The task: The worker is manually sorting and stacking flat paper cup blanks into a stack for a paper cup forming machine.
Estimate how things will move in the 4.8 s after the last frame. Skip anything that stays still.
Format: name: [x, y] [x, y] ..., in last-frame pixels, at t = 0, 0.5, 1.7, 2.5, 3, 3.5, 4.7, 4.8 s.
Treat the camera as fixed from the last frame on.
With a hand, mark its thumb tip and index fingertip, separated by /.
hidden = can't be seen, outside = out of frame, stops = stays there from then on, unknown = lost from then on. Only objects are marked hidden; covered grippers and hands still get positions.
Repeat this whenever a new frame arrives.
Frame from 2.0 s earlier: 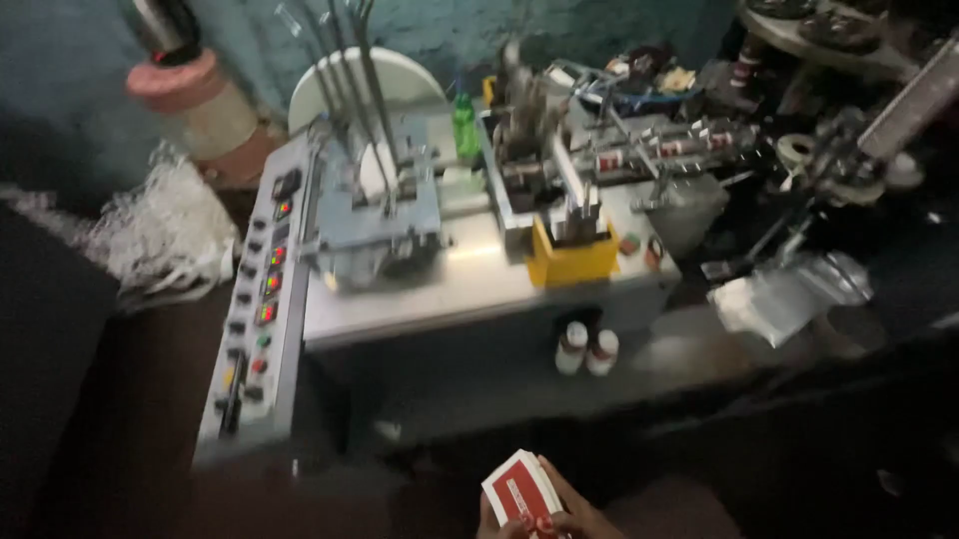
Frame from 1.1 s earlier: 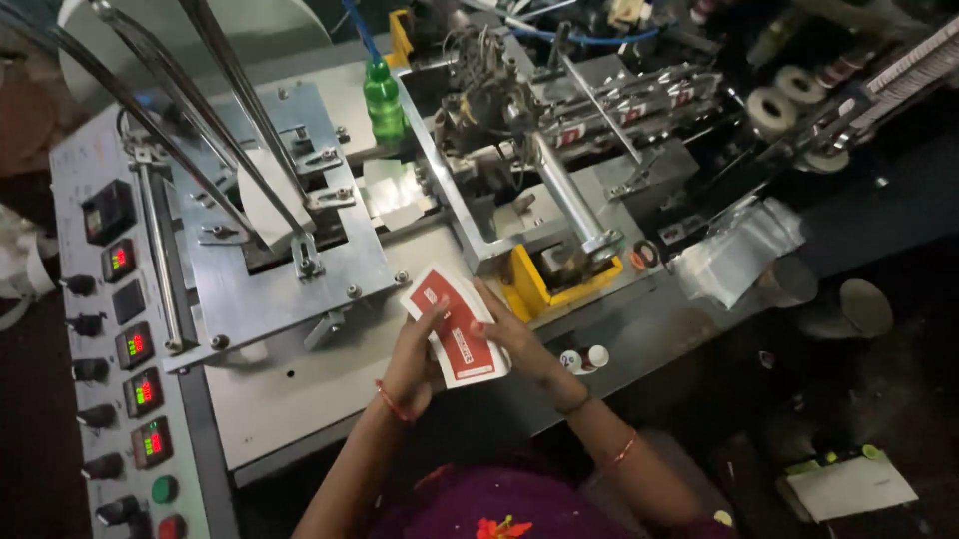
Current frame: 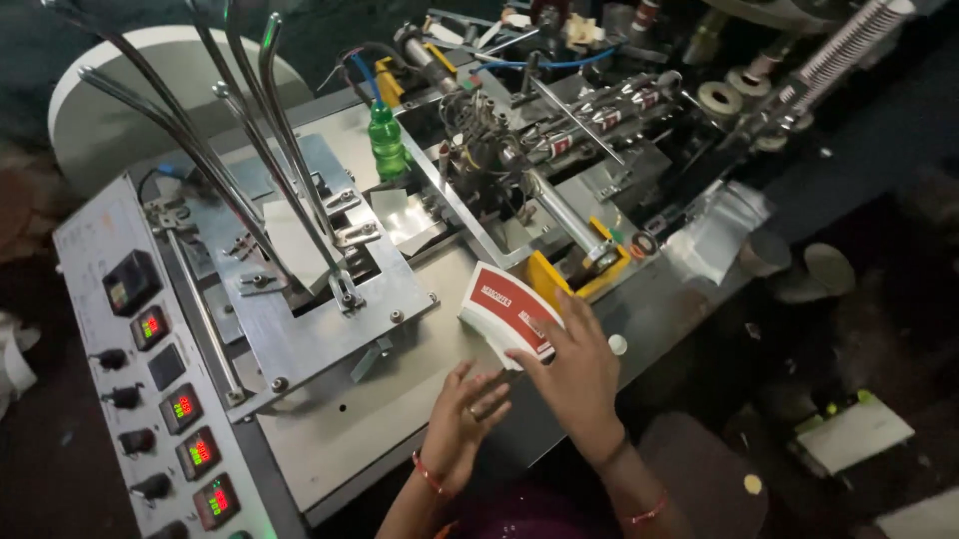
thick stack of red and white cup blanks: [511, 314] [469, 327] stops
thin bunch of red and white cup blanks: hidden [477, 306] [253, 421] [252, 423] [252, 423] [252, 423] hidden hidden
thin bunch of red and white cup blanks: hidden hidden hidden [468, 321] [333, 447] [305, 462] [285, 419] [285, 419]
left hand: [473, 375]/[464, 357] [411, 404]/[416, 391] [304, 414]/[288, 402] [284, 456]/[285, 434] [367, 475]/[323, 396] [354, 480]/[325, 420] [316, 442]/[302, 414] [337, 443]/[328, 416]
right hand: [511, 352]/[536, 321] [506, 348]/[526, 308] [354, 427]/[334, 391] [489, 351]/[504, 339] [395, 484]/[380, 425] [359, 501]/[329, 468] [494, 345]/[508, 333] [495, 348]/[509, 333]

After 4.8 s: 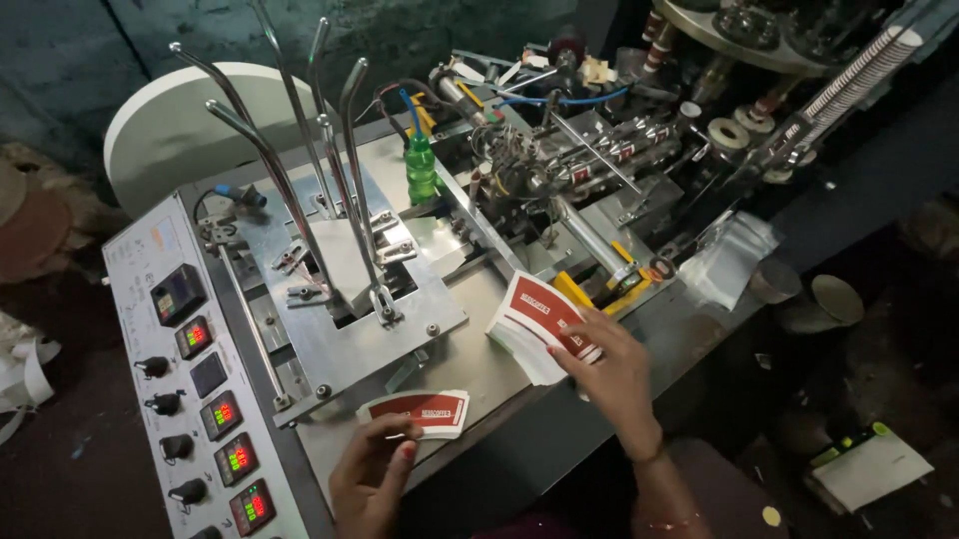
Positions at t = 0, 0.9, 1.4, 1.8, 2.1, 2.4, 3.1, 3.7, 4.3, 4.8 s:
thin bunch of red and white cup blanks: [550, 317] [432, 441] [447, 391] [419, 405] [419, 405] [419, 405] hidden hidden hidden hidden
thin bunch of red and white cup blanks: hidden hidden hidden hidden [536, 317] [431, 411] [365, 424] [405, 401] stops
thin bunch of red and white cup blanks: hidden hidden hidden hidden hidden hidden hidden hidden [551, 320] [434, 437]
left hand: [402, 442]/[393, 416] [434, 465]/[417, 405] [386, 448]/[325, 372] [366, 444]/[329, 403] [396, 438]/[383, 408] [428, 433]/[411, 384] [411, 439]/[391, 396] [354, 434]/[315, 386] [411, 428]/[403, 405] [435, 466]/[413, 389]
right hand: [552, 354]/[565, 340] [453, 484]/[433, 443] [444, 423]/[434, 392] [509, 360]/[517, 346] [549, 346]/[561, 327] [480, 434]/[482, 373] [421, 457]/[399, 423] [463, 401]/[454, 380] [551, 357]/[563, 328] [472, 457]/[422, 438]

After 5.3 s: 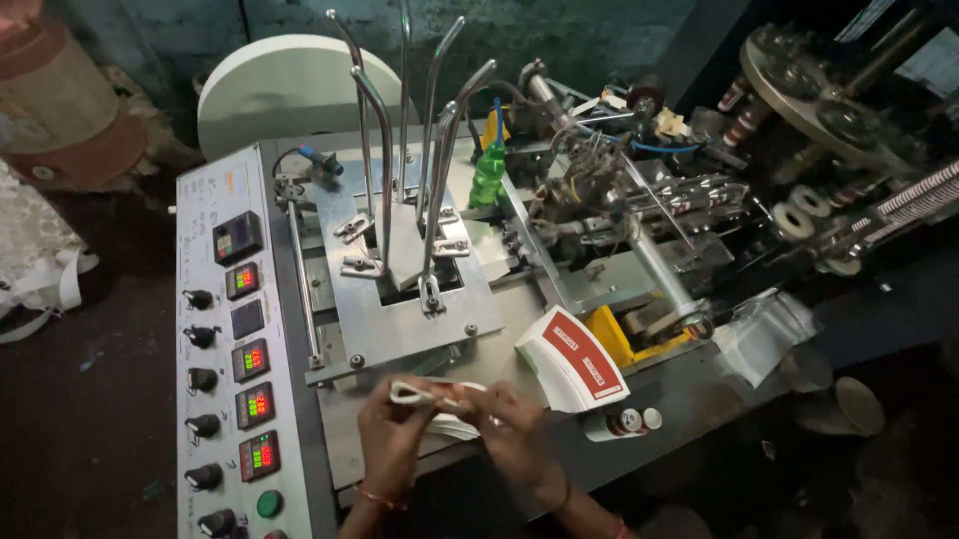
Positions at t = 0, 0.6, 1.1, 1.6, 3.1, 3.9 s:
thin bunch of red and white cup blanks: [432, 398] [462, 400] [462, 400] [462, 400] hidden hidden
thin bunch of red and white cup blanks: hidden hidden [589, 361] [477, 444] [454, 394] [454, 394]
thin bunch of red and white cup blanks: hidden hidden hidden hidden [576, 354] [463, 433]
left hand: [440, 413]/[432, 396] [419, 435]/[387, 370] [451, 442]/[450, 411] [477, 482]/[460, 396] [421, 414]/[395, 359] [465, 462]/[459, 390]
right hand: [472, 426]/[458, 395] [531, 397]/[538, 377] [587, 400]/[604, 368] [495, 473]/[465, 447] [574, 387]/[589, 370] [476, 475]/[464, 446]

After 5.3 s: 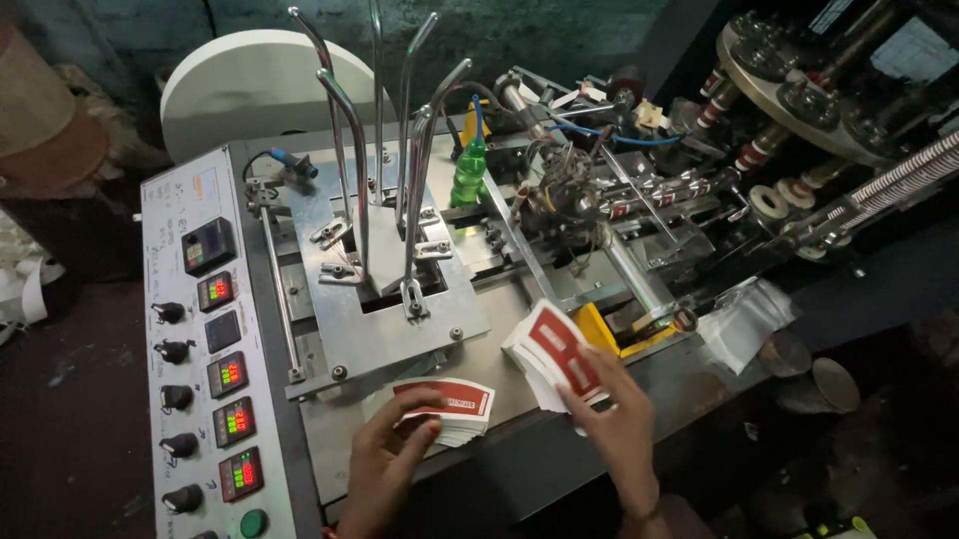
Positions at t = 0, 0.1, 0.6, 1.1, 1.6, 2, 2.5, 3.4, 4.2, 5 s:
thin bunch of red and white cup blanks: [562, 349] [518, 375] [444, 434] [458, 387] [458, 402] [458, 402] [458, 402] hidden hidden hidden
thin bunch of red and white cup blanks: hidden hidden hidden hidden hidden [570, 353] [498, 432] [462, 383] [475, 398] [475, 398]
thin bunch of red and white cup blanks: hidden hidden hidden hidden hidden hidden hidden hidden [573, 360] [469, 425]
left hand: [429, 421]/[429, 392] [443, 423]/[442, 386] [453, 466]/[436, 393] [440, 407]/[417, 356] [400, 421]/[377, 377] [427, 424]/[428, 404] [478, 463]/[460, 380] [440, 419]/[405, 349] [443, 425]/[425, 384] [472, 454]/[455, 389]
right hand: [559, 391]/[578, 353] [532, 412]/[551, 361] [464, 476]/[447, 448] [470, 420]/[470, 378] [551, 385]/[561, 368] [568, 385]/[589, 361] [502, 469]/[509, 409] [472, 412]/[469, 376] [567, 395]/[586, 368] [471, 467]/[461, 431]

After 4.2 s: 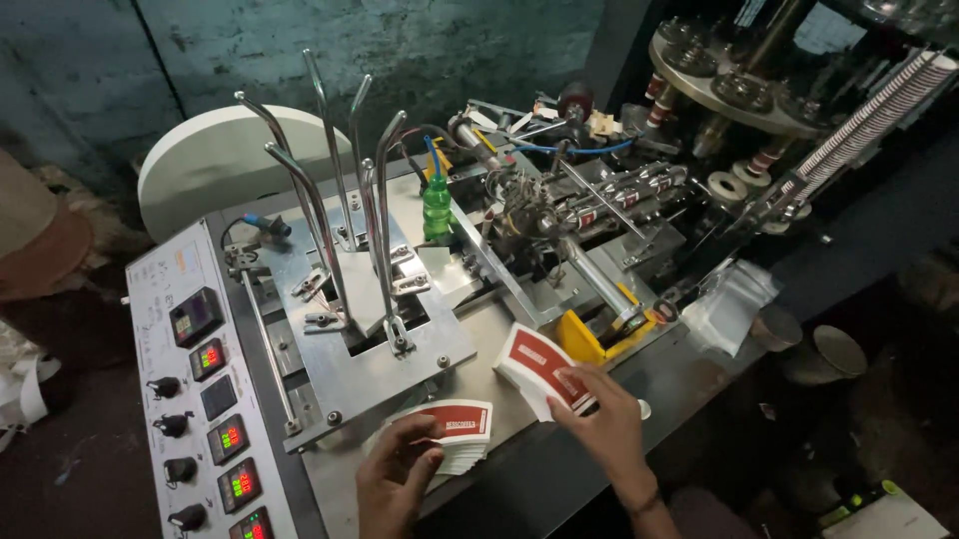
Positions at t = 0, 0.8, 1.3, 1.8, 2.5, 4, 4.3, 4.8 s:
thin bunch of red and white cup blanks: [547, 365] [447, 440] [452, 406] [445, 417] [445, 417] hidden hidden hidden
thin bunch of red and white cup blanks: hidden hidden hidden hidden [447, 457] [445, 412] stops
thin bunch of red and white cup blanks: hidden hidden hidden hidden hidden [551, 366] [510, 401] [441, 452]
left hand: [433, 448]/[412, 410] [461, 471]/[437, 409] [433, 452]/[379, 378] [387, 454]/[364, 418] [442, 489]/[429, 416] [396, 437]/[384, 407] [445, 443]/[434, 399] [451, 487]/[427, 417]
right hand: [552, 402]/[566, 373] [462, 485]/[446, 449] [469, 443]/[461, 403] [548, 402]/[561, 382] [470, 491]/[434, 462] [555, 402]/[569, 385] [531, 427]/[545, 376] [460, 498]/[436, 468]

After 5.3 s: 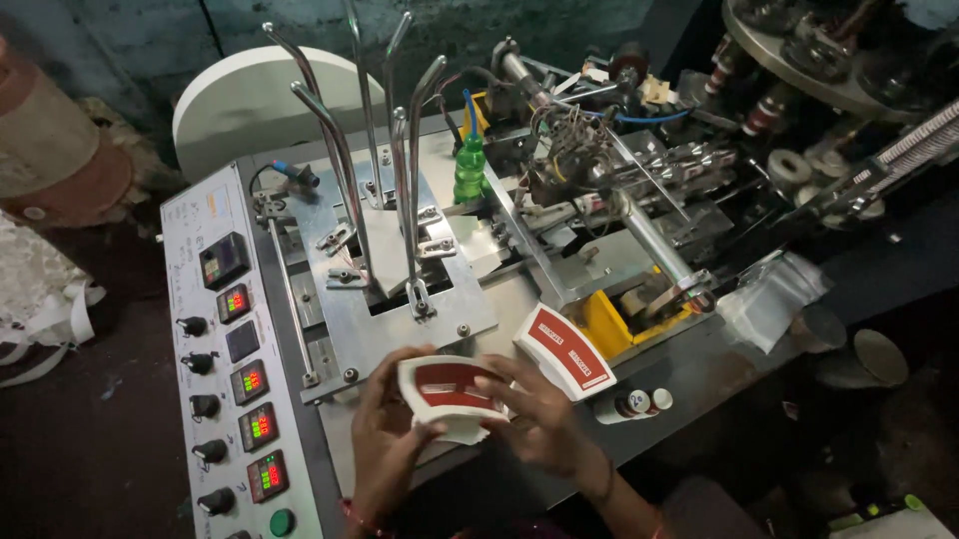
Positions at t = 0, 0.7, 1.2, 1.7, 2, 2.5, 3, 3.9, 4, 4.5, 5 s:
thin bunch of red and white cup blanks: hidden [551, 348] [455, 425] [436, 411] [445, 384] [453, 396] [453, 396] hidden hidden hidden hidden
thin bunch of red and white cup blanks: hidden hidden hidden hidden hidden hidden [537, 351] [429, 365] [435, 360] [454, 393] [454, 393]
left hand: [440, 409]/[413, 365] [388, 427]/[373, 398] [453, 454]/[429, 375] [444, 430]/[422, 376] [428, 388]/[407, 357] [385, 434]/[360, 390] [423, 420]/[424, 394] [441, 383]/[429, 355] [431, 368]/[420, 346] [375, 431]/[347, 367] [428, 419]/[425, 389]
right hand: [480, 414]/[469, 373] [557, 384]/[569, 363] [483, 465]/[455, 414] [462, 450]/[441, 408] [469, 410]/[460, 367] [535, 391]/[540, 368] [544, 394]/[558, 351] [468, 400]/[459, 366] [471, 389]/[465, 350] [514, 395]/[513, 378] [546, 388]/[562, 347]

